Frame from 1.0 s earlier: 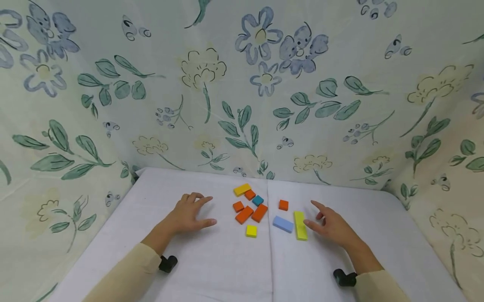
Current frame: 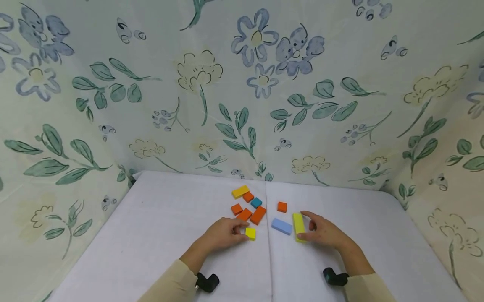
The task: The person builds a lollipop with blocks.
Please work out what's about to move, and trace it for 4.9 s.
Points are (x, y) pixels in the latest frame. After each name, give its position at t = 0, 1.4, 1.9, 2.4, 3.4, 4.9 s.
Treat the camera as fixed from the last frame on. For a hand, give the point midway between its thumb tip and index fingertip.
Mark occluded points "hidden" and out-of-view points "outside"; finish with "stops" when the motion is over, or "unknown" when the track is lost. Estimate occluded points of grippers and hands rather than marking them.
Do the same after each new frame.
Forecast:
long yellow-green block: (299, 226) (285, 233) (256, 247) (255, 251) (254, 251) (252, 255)
right hand: (303, 226) (288, 236) (259, 248) (259, 253) (260, 254) (280, 234)

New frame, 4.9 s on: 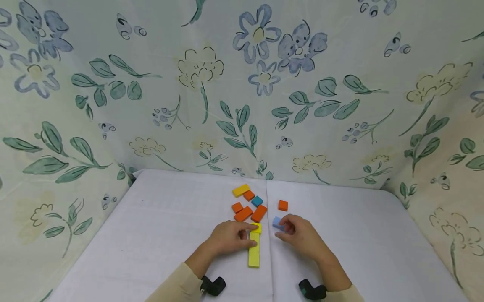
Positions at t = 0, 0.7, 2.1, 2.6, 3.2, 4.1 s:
light blue rectangular block: (281, 224) (283, 224) (255, 224) stops
left hand: (262, 237) (262, 238) (259, 247) stops
right hand: (281, 233) (294, 230) (266, 229) stops

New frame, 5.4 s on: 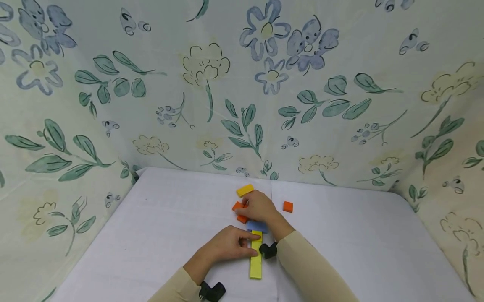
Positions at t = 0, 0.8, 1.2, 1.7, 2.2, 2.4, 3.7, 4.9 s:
orange square block: (238, 206) (266, 211) (272, 218) (267, 216) (254, 215) stops
right hand: (242, 211) (270, 216) (276, 221) (272, 220) (259, 219) (257, 218) (257, 217) (296, 208)

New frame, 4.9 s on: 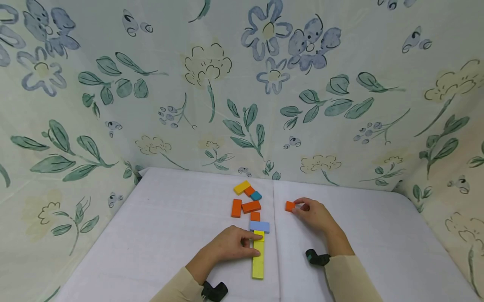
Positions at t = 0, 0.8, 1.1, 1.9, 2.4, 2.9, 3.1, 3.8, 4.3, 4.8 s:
orange square block: (290, 206) (282, 211) (270, 216) (265, 218) stops
orange rectangular block: (237, 208) (237, 208) (237, 208) (237, 208) (237, 208) (237, 208) (235, 209) (236, 221) (241, 222) (246, 212)
left hand: (266, 248) (266, 248) (266, 248) (266, 248) (266, 248) (255, 224) (240, 207) (237, 218) (243, 222) (247, 212)
right hand: (298, 208) (289, 213) (277, 218) (271, 218) stops

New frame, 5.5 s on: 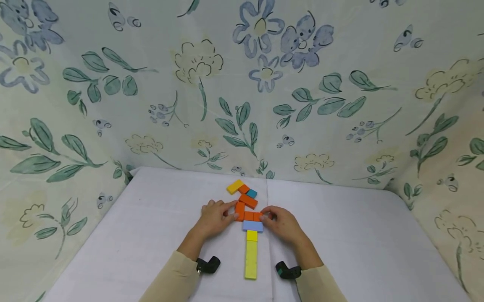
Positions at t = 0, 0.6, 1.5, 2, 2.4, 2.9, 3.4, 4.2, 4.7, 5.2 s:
orange rectangular block: (248, 201) (248, 201) (248, 201) (266, 204) (273, 208) (274, 209) (270, 211) stops
right hand: (264, 217) (265, 214) (257, 207) (276, 208) (281, 213) (280, 211) (277, 213) (272, 215) stops

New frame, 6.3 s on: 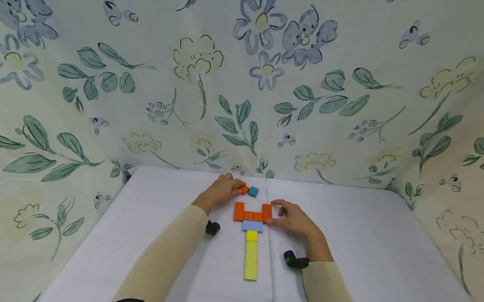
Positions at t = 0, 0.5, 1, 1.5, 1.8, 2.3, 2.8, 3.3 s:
orange square block: (244, 190) (243, 191) (248, 193) (254, 205) (256, 207) stops
left hand: (247, 190) (246, 191) (250, 194) (258, 206) (259, 207) (261, 208) (257, 193) (256, 193)

